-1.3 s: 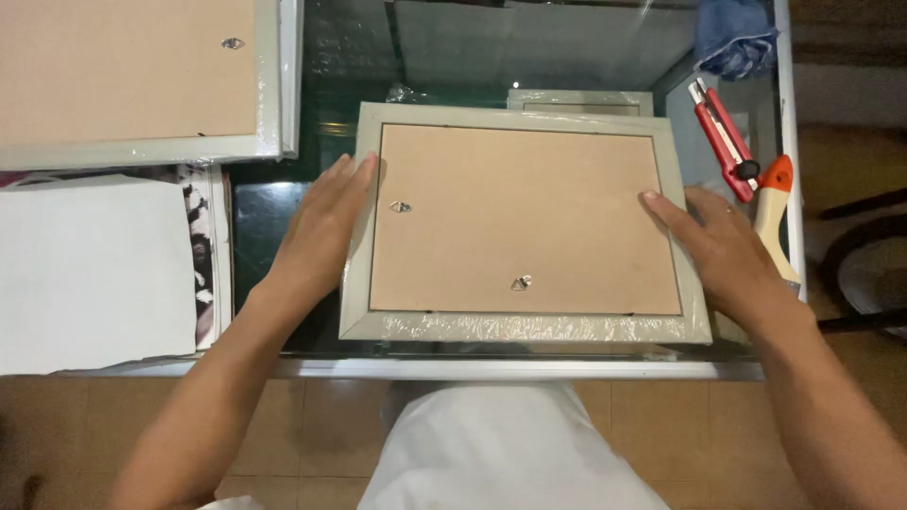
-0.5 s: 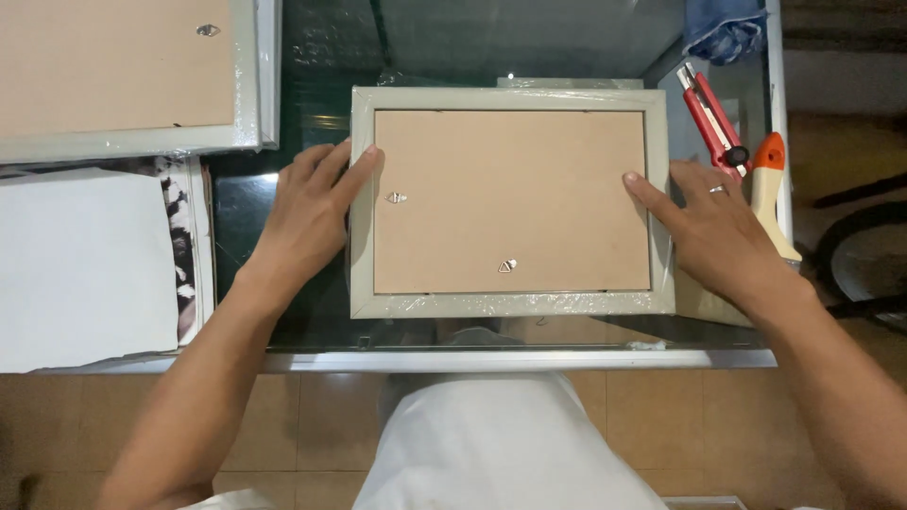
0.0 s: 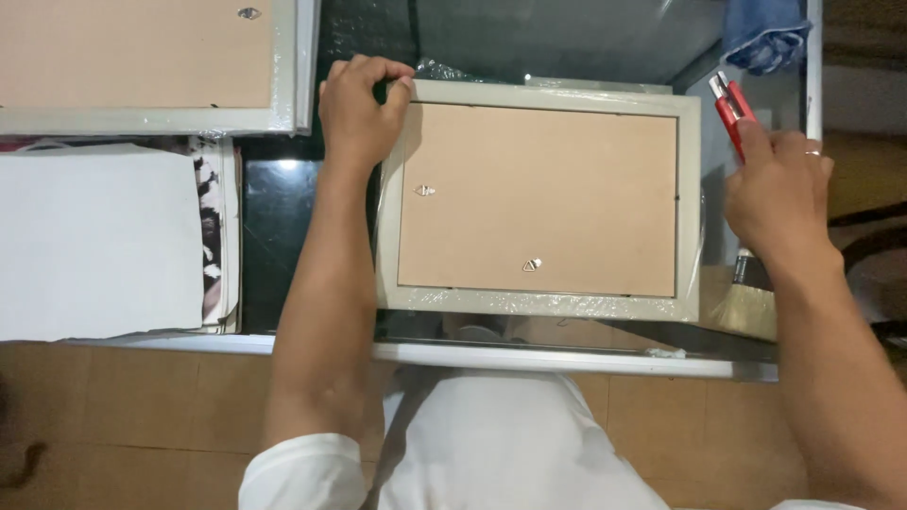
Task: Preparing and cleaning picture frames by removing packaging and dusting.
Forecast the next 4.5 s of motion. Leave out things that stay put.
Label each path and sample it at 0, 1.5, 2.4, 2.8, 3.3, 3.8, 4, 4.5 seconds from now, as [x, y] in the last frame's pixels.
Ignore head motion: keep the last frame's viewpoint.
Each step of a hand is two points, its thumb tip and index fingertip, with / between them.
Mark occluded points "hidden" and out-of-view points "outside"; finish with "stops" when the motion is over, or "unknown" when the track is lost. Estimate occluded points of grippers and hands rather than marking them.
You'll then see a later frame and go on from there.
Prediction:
red utility knife: [741, 127] [453, 121] [447, 294] [483, 122] [552, 108] [779, 116] [757, 123] [742, 135]
right hand: [746, 168]/[745, 129] [474, 130]/[452, 110] [475, 322]/[448, 290] [510, 136]/[484, 118] [587, 119]/[557, 101] [834, 129]/[789, 113] [787, 142]/[768, 109] [773, 157]/[761, 138]

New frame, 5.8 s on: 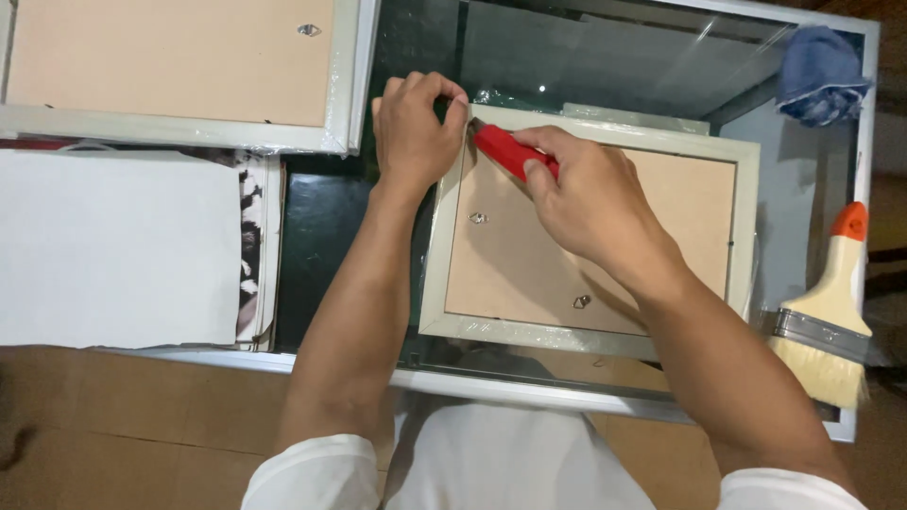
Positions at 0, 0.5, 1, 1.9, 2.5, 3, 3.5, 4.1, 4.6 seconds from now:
red utility knife: [514, 153] [501, 279] [516, 312] [778, 249] [589, 130] [849, 160] [902, 132] [814, 187] [848, 189]
left hand: [456, 103]/[457, 108] [455, 103]/[457, 105] [459, 99]/[459, 104] [459, 102]/[459, 106] [462, 103]/[461, 105] [464, 101]/[464, 108] [462, 101]/[462, 106] [477, 114]/[470, 102] [471, 118]/[472, 97]
right hand: [540, 167]/[522, 141] [527, 300]/[513, 276] [557, 334]/[516, 309] [803, 259]/[753, 239] [591, 132]/[543, 122] [874, 152]/[836, 153] [891, 171]/[895, 126] [777, 229]/[790, 197] [705, 161]/[707, 139]

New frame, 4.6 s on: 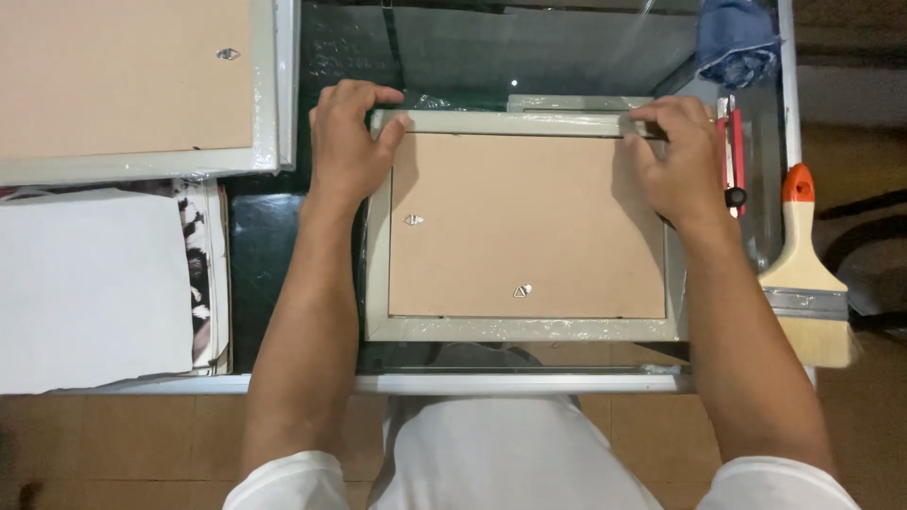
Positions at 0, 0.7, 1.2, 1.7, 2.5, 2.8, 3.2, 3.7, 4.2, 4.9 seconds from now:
left hand: [401, 123]/[397, 102] [442, 126]/[443, 123] [452, 124]/[435, 133] [378, 221]/[377, 231] [409, 227]/[390, 235] [388, 229]/[380, 239] [378, 224]/[373, 235] [437, 319]/[434, 321] [430, 331]/[422, 337] [396, 216]/[384, 223]
right hand: [635, 139]/[633, 118] [615, 132]/[612, 132] [626, 142]/[618, 143] [668, 222]/[673, 224] [668, 212]/[682, 231] [665, 220]/[681, 231] [669, 221]/[665, 230] [633, 328]/[635, 336] [628, 333]/[630, 335] [668, 222]/[682, 237]

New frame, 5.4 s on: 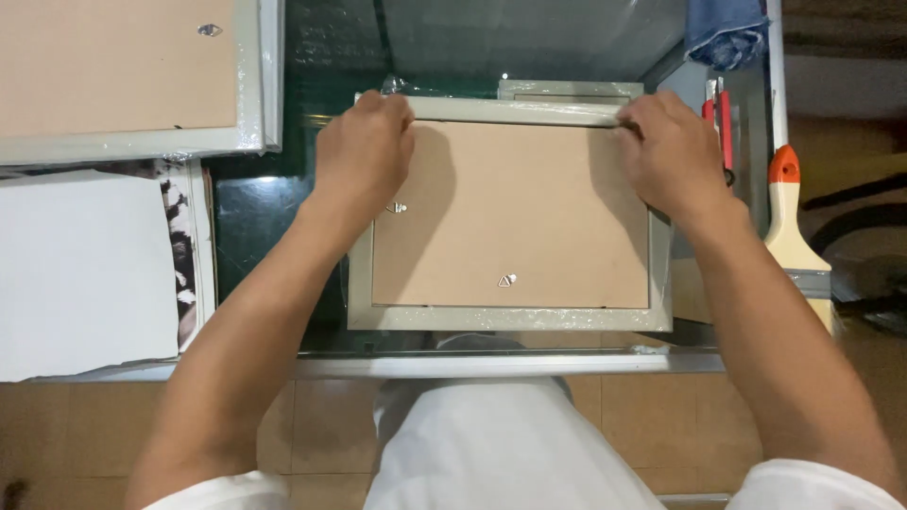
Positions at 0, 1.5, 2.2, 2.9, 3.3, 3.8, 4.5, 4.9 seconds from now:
brown backing board with metal hangers: [512, 214] [510, 219] [513, 216] [506, 209] [570, 44] outside outside outside
left hand: [404, 127]/[398, 124] [414, 98]/[410, 107] [388, 217]/[390, 225] [382, 194]/[354, 155] [365, 97]/outside [372, 52]/[365, 10] [370, 76]/[365, 56] [377, 78]/[371, 57]
right hand: [623, 131]/[625, 120] [625, 130]/[621, 136] [624, 204]/[634, 200] [616, 207]/[639, 174] [747, 102]/[802, 27] [647, 58]/[669, 20] [627, 81]/[636, 63] [619, 83]/[624, 59]

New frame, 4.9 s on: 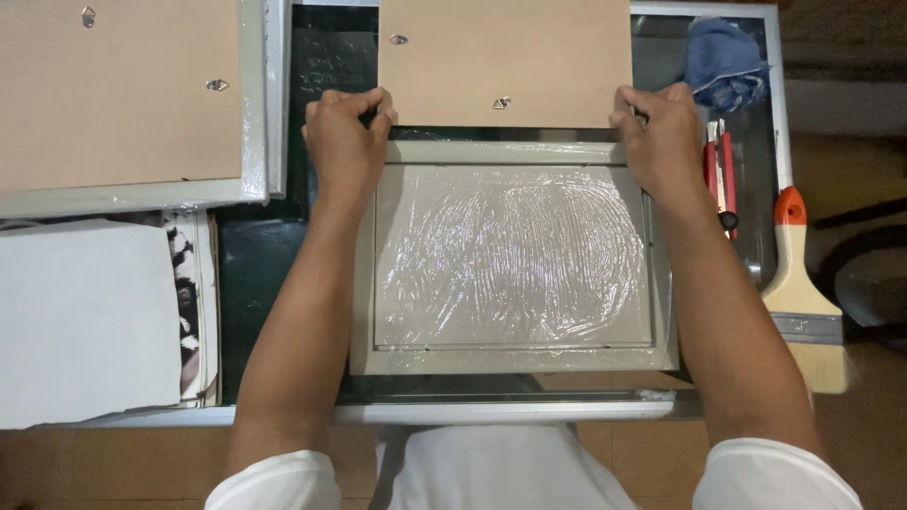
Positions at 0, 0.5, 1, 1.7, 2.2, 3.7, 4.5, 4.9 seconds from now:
pale gray-green picture frame: [512, 255] [512, 255] [513, 252] [533, 245] [524, 246] [510, 256] stops
clear plastic wrap: [512, 255] [512, 255] [513, 252] [532, 244] [524, 245] [506, 251] [509, 91] [508, 84]
off-white paper insert: [512, 256] [512, 256] [513, 252] [532, 244] [524, 245] [510, 256] stops
left hand: [385, 116]/[380, 97] [407, 210]/[408, 202] [464, 161]/[466, 151] [467, 117]/[464, 120] [406, 286]/[411, 262] [403, 340]/[400, 316] [455, 167]/[442, 112] [430, 97]/[418, 29]
right hand: [621, 119]/[625, 95] [621, 237]/[621, 237] [594, 411]/[564, 395] [643, 428]/[583, 348] [666, 219]/[640, 199] [601, 325]/[603, 288] [568, 183]/[566, 139] [536, 133]/[569, 87]

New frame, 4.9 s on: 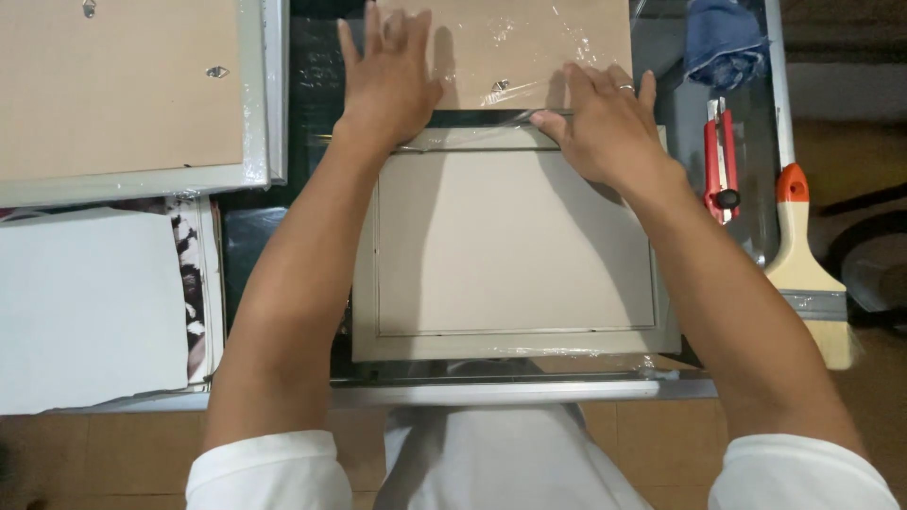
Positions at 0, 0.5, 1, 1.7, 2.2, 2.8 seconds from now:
clear plastic wrap: [510, 68] [504, 77] [490, 63] [515, 61] [507, 72] [509, 66]
left hand: [432, 84]/[419, 15] [375, 71]/[370, 67] [423, 40]/outside [397, 30]/outside [429, 87]/[407, 48] [411, 141]/[342, 72]
right hand: [539, 117]/[572, 70] [558, 120]/[576, 82] [569, 108]/[597, 61] [575, 104]/[587, 81] [587, 97]/[601, 62] [649, 141]/[649, 100]

